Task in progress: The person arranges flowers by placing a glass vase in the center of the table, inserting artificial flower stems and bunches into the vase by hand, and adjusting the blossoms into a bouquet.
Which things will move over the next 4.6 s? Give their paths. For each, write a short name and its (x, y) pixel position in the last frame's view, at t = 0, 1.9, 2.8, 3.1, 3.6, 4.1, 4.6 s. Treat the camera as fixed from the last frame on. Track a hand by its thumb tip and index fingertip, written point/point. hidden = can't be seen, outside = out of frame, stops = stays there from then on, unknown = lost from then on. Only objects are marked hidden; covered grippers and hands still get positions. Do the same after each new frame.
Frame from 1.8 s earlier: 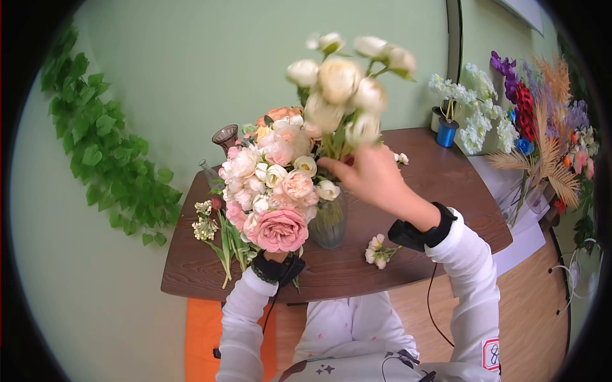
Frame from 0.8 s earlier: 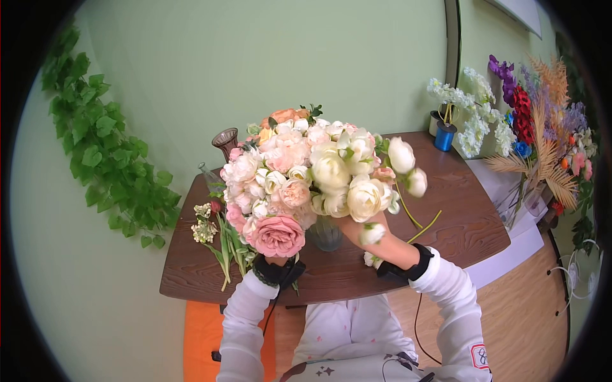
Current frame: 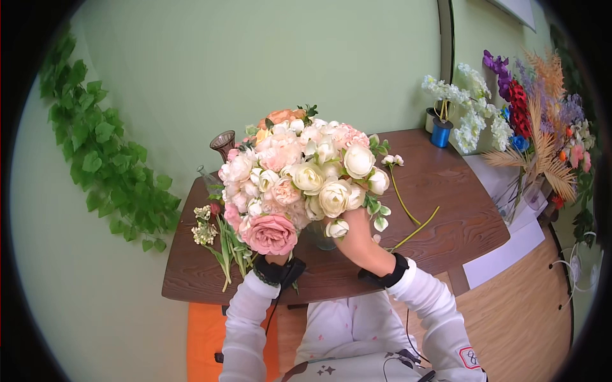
cream-white ranunculus bunch: (337, 181) (280, 195) (247, 181) (249, 176) (234, 197) (250, 183) (253, 180)
right hand: (328, 218)/(327, 205) (331, 192)/(335, 152) (273, 164)/(260, 163) (293, 158)/(285, 157) (256, 209)/(227, 195) (278, 177)/(256, 158) (278, 178)/(268, 165)

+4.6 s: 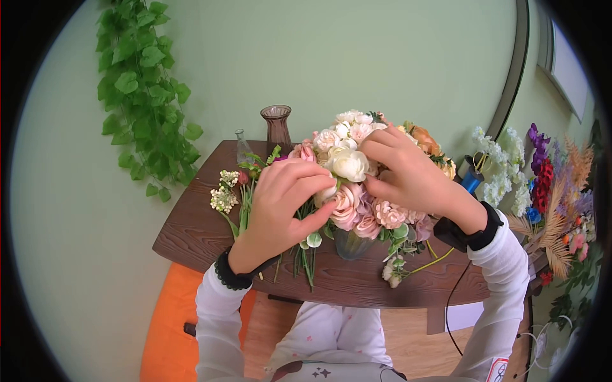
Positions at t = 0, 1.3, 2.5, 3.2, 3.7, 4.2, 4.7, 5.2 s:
cream-white ranunculus bunch: (340, 169) (352, 178) (347, 172) (361, 178) (442, 196) (453, 190) stops
pink and white mixed bouquet: (365, 180) (365, 180) (365, 180) (374, 179) (386, 190) (401, 195) (401, 195) (395, 190)
left hand: (322, 199)/(324, 179) (342, 210)/(354, 187) (333, 184)/(334, 164) (346, 188)/(345, 161) (367, 217)/(376, 183) (300, 192)/(299, 173) (331, 225)/(329, 209) (342, 222)/(341, 206)
right hand: (370, 177)/(366, 161) (377, 176)/(379, 156) (397, 166)/(373, 149) (424, 222)/(408, 192) (458, 190)/(446, 175) (471, 208)/(469, 171) (443, 185)/(438, 167) (438, 183)/(434, 172)

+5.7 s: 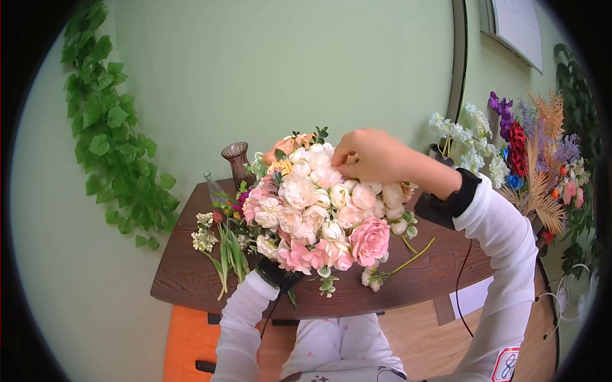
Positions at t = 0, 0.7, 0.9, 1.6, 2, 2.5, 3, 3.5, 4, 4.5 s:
pale blush peony stem: (335, 167) (355, 158) (346, 158) (343, 134) (386, 75) (496, 79) (489, 99) (492, 92) (484, 91) (434, 148)
left hand: (313, 246)/(311, 231) (317, 247)/(317, 234) (324, 245)/(325, 232) (329, 252)/(330, 239) (328, 258)/(330, 245) (258, 267)/(260, 261) (361, 189)/(374, 169) (360, 193)/(363, 179) (355, 203)/(361, 188) (355, 204)/(359, 188)
right hand: (345, 170)/(343, 166) (364, 148)/(365, 149) (357, 151)/(360, 146) (343, 144)/(358, 134) (400, 44)/(391, 47) (538, 74)/(519, 59) (532, 96)/(516, 73) (541, 88)/(530, 71) (516, 82)/(499, 56) (425, 153)/(418, 109)

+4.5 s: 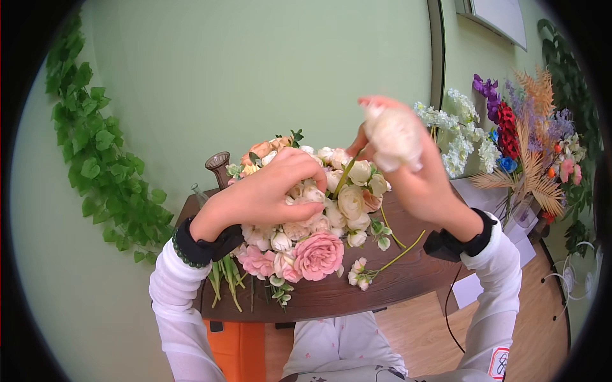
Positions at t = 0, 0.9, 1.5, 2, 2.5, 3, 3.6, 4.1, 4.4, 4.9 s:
pale blush peony stem: (378, 143) (401, 194) (331, 197) (336, 197) (329, 204) (332, 212) stops
left hand: (315, 208)/(319, 191) (309, 215)/(313, 192) (307, 220)/(315, 189) (304, 220)/(315, 190) (295, 228)/(307, 199) (296, 226)/(315, 176) (310, 225)/(325, 171) (215, 184)/(220, 163) (250, 244)/(250, 230) unknown
right hand: (377, 148)/(365, 102) (377, 219)/(394, 157) (349, 204)/(333, 175) (351, 209)/(350, 170) (349, 208)/(336, 196) (370, 181)/(358, 149) (358, 223)/(343, 202) (346, 187)/(333, 151) (317, 191)/(309, 170) (289, 184)/(264, 174)

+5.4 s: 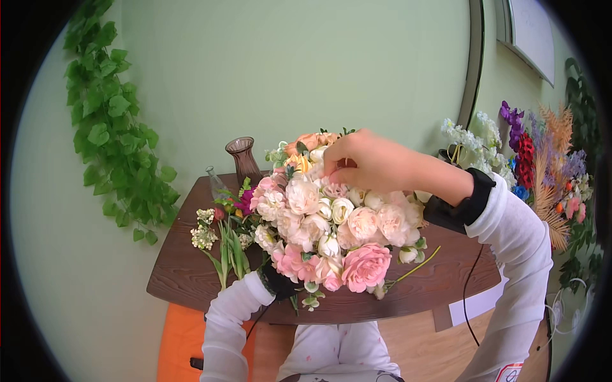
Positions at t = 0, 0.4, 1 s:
right hand: (339, 182)/(334, 177) (363, 161)/(357, 159) (380, 166)/(376, 164)

